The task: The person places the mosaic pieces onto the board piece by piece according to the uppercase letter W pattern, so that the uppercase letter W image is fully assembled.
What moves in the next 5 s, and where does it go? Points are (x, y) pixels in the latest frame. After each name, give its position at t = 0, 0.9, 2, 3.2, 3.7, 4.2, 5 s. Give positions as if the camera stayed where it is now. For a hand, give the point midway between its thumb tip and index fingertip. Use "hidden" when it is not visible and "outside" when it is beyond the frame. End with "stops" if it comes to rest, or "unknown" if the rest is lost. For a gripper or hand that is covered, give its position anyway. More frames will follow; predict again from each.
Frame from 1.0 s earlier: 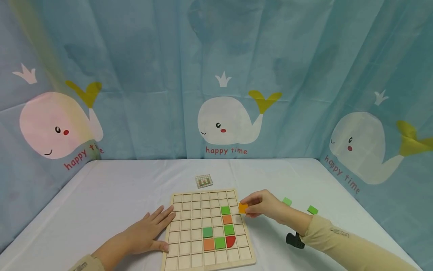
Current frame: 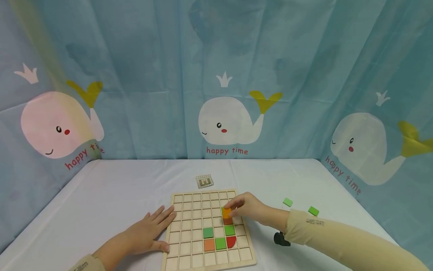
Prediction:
yellow-orange square tile: (227, 213) (211, 219) (207, 222) stops
right hand: (222, 214) (206, 220) (202, 225) (236, 202) (254, 195) (267, 192) (287, 196)

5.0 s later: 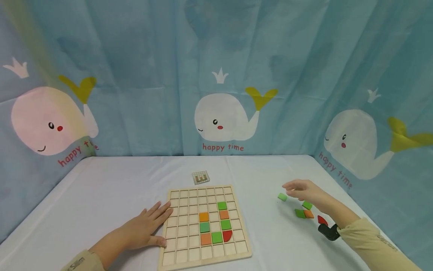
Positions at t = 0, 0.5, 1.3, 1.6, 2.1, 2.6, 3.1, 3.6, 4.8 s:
light green square tile: (282, 196) (282, 196) (282, 196) (283, 196) (283, 197) (284, 195) (278, 193) (269, 191) (243, 196)
right hand: (281, 192) (286, 195) (279, 201) (279, 202) (280, 202) (281, 199) (276, 196) (266, 192) (240, 196)

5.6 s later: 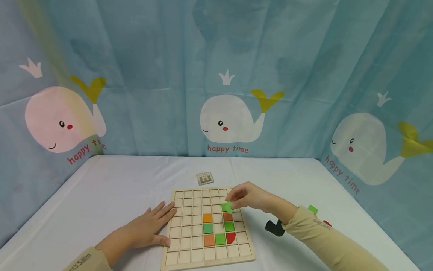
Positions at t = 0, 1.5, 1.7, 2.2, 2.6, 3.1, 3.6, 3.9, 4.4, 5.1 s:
light green square tile: (229, 207) (197, 237) stops
right hand: (224, 206) (191, 238) (190, 240) (190, 242) (190, 238) (213, 210) (252, 191) (271, 185) (298, 194) (321, 218)

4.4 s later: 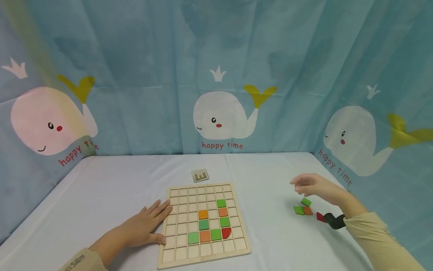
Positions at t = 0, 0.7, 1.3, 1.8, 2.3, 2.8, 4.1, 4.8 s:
red quarter-circle tile: (320, 217) (320, 217) (320, 217) (320, 218) (320, 218) (318, 214) (299, 199) (274, 193)
right hand: (292, 188) (315, 211) (316, 219) (316, 221) (319, 222) (315, 218) (296, 200) (269, 195)

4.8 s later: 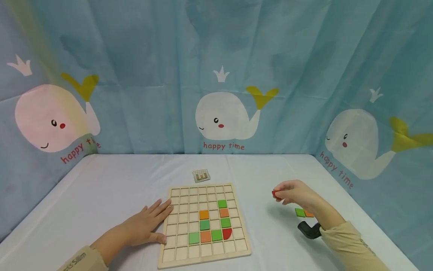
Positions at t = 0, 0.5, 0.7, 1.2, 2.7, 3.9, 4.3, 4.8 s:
red quarter-circle tile: (275, 194) (264, 193) (258, 194) (243, 197) (213, 219) (189, 230) (184, 236) (183, 238)
right hand: (270, 196) (257, 192) (251, 192) (238, 197) (208, 220) (182, 232) (177, 238) (176, 240)

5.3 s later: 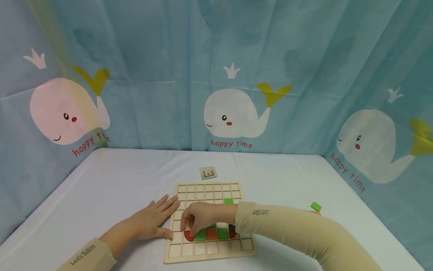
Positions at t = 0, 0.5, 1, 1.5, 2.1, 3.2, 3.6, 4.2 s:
right hand: (181, 237) (189, 223) (215, 202) (243, 188) (269, 181) (302, 197) (311, 212) (307, 219)

